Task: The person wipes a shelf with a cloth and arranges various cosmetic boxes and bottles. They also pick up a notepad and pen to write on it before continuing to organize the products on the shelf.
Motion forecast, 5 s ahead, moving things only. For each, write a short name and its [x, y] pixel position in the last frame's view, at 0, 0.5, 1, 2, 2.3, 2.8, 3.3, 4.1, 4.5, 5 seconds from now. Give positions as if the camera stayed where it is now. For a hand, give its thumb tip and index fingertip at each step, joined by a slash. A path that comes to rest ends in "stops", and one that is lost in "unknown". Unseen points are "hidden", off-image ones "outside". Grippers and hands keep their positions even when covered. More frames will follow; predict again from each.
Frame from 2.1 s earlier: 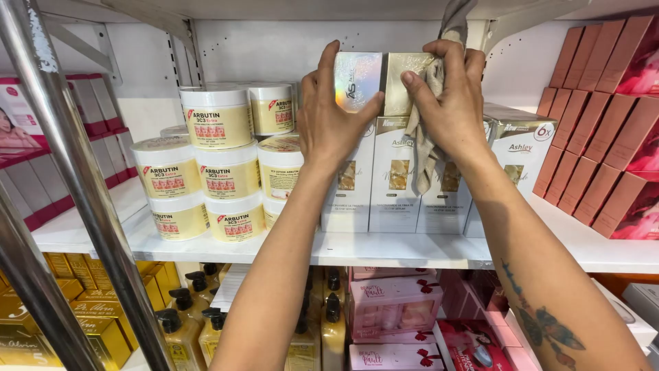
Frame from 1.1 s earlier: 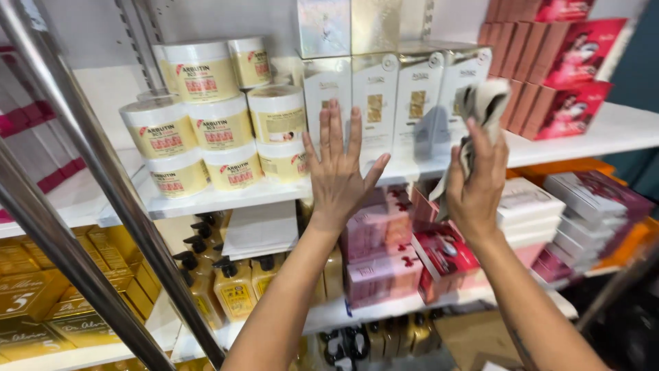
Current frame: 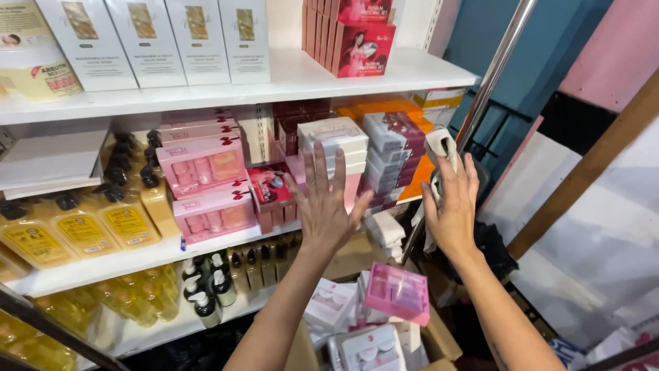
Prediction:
beige cleaning cloth: [441, 153] [447, 107] [435, 49] [414, 35] [412, 39] [409, 29] [425, 30] [369, 159] [306, 236] [316, 279]
white and gold serum box: hidden hidden [395, 6] [395, 6] [395, 6] [402, 4] [421, 10] [366, 137] [325, 266] [293, 267]
left hand: [372, 195]/[337, 151] [401, 146]/[371, 106] [431, 89]/[406, 52] [416, 32]/[382, 16] [428, 31]/[393, 13] [426, 24]/[387, 10] [429, 40]/[400, 20] [362, 159]/[344, 153] [290, 256]/[312, 244] [273, 284]/[303, 264]
right hand: [425, 188]/[441, 157] [455, 150]/[452, 111] [443, 83]/[438, 50] [408, 39]/[419, 26] [406, 39]/[419, 28] [410, 38]/[413, 19] [426, 35]/[432, 15] [372, 187]/[383, 157] [275, 212]/[279, 198] [327, 314]/[324, 281]

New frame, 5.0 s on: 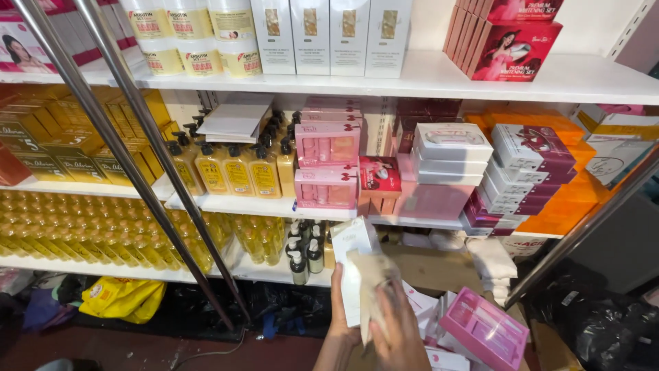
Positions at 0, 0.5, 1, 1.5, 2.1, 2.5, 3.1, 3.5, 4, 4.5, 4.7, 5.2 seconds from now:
beige cleaning cloth: [373, 283] [446, 252] [441, 240] outside outside outside outside [367, 43] [402, 112] [530, 177] [599, 178] outside
white and gold serum box: [356, 263] [412, 326] [374, 273] outside outside outside outside outside stops
left hand: [334, 270]/[369, 265] [389, 295]/[414, 304] [325, 214]/[356, 233] [319, 30]/outside outside outside outside [314, 42]/[283, 4] [340, 114]/[312, 83] [400, 159]/[372, 122] [432, 164]/[409, 122] [541, 164]/[528, 108]
right hand: [372, 322]/[380, 289] [433, 255]/[417, 243] [424, 251]/[424, 223] outside outside outside outside [364, 82]/[365, 48] [411, 148]/[406, 119] [555, 172]/[560, 147] [627, 168]/[633, 144] outside

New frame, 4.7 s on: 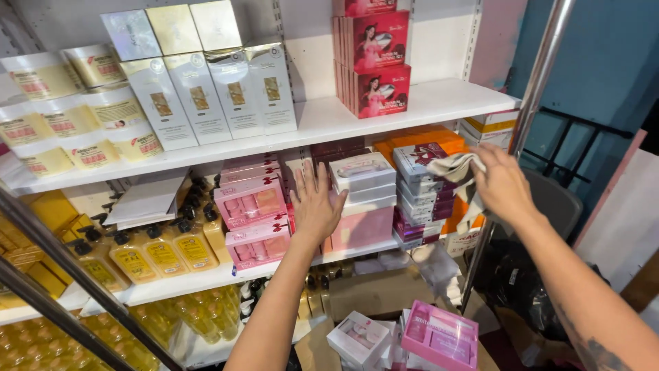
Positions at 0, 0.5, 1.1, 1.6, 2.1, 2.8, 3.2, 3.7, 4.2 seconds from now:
beige cleaning cloth: [459, 177] [494, 128] [462, 102] [456, 98] [460, 98] [467, 76] [484, 84] [509, 146] [340, 259]
white and gold serum box: hidden hidden [417, 43] [417, 43] [422, 43] [437, 49] [469, 57] [493, 98] [340, 236]
left hand: [346, 193]/[320, 163] [419, 176]/[397, 138] [465, 85]/[425, 72] [438, 79]/[402, 73] [453, 65]/[436, 36] [459, 76]/[437, 34] [496, 90]/[471, 48] [506, 116]/[461, 95] [338, 278]/[337, 269]
right hand: [472, 167]/[471, 150] [511, 111]/[510, 98] [459, 90]/[461, 74] [458, 86]/[457, 77] [460, 86]/[461, 76] [481, 63]/[488, 57] [489, 65]/[483, 66] [524, 118]/[515, 111] [352, 289]/[345, 256]

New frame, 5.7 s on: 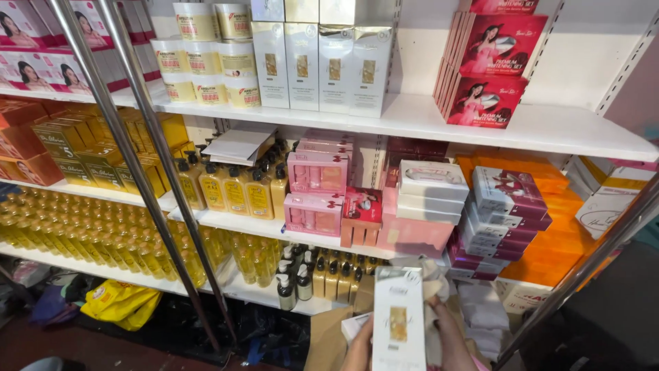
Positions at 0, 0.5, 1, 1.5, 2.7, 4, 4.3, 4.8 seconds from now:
beige cleaning cloth: [435, 294] [401, 317] [416, 207] [365, 99] outside [385, 34] [386, 62] [368, 83]
white and gold serum box: [398, 319] [357, 320] [385, 253] [364, 132] outside outside stops
left hand: [372, 317]/[389, 316] [327, 300]/[360, 294] [366, 282]/[360, 229] [339, 162]/[350, 80] [380, 78]/[358, 31] [369, 72]/[357, 34] [368, 73]/[358, 36] [357, 91]/[347, 52]
right hand: [425, 334]/[427, 303] [399, 341]/[400, 323] [406, 287]/[428, 236] [368, 179]/[426, 92] outside [382, 58]/[406, 46] [382, 85]/[401, 87] [383, 114]/[395, 109]

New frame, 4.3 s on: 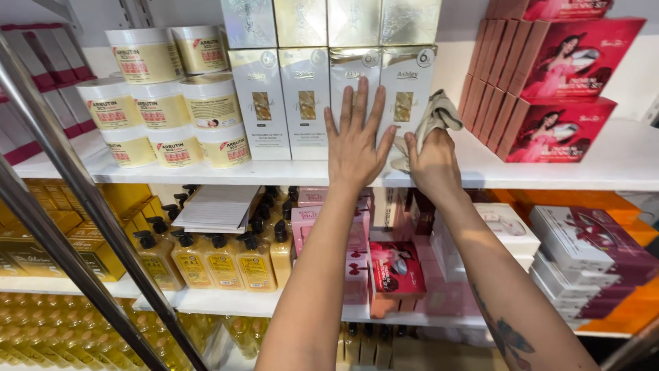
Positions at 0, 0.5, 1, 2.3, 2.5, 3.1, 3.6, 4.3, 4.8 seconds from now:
beige cleaning cloth: [432, 122] [418, 151] [365, 165] outside outside outside outside outside outside
left hand: [395, 127]/[382, 86] [384, 150]/[369, 105] [286, 175]/[263, 138] [377, 347]/[354, 305] outside/[389, 361] outside outside outside outside/[202, 350]
right hand: [406, 135]/[427, 134] [414, 171]/[427, 164] [376, 186]/[382, 164] outside/[501, 349] outside outside outside outside outside/[279, 342]

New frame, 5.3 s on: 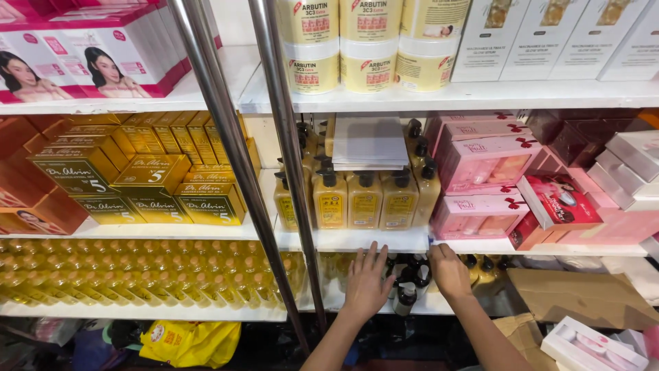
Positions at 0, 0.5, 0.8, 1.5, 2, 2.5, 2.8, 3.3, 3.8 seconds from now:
white spiral notepad: [369, 143] [369, 143] [369, 143] [374, 130] [418, 181] [461, 255] [475, 282] [477, 295] [479, 302]
blue ballpoint pen: [430, 238] [413, 247] [405, 251] [414, 183] [468, 181] [526, 262] [540, 287] [638, 283] [518, 280]
left hand: [393, 278]/[384, 246] [396, 280]/[390, 244] [397, 258]/[395, 238] [357, 147]/[327, 146] [393, 221]/[388, 203] [410, 232]/[389, 204] [426, 247]/[409, 219] [434, 261]/[445, 250] [426, 267]/[443, 255]
right hand: [432, 258]/[431, 248] [420, 266]/[422, 254] [405, 255]/[408, 242] [412, 157]/[407, 165] [448, 184]/[438, 175] [497, 270]/[489, 250] [509, 295]/[499, 272] [658, 254]/[579, 237] [477, 237]/[464, 237]

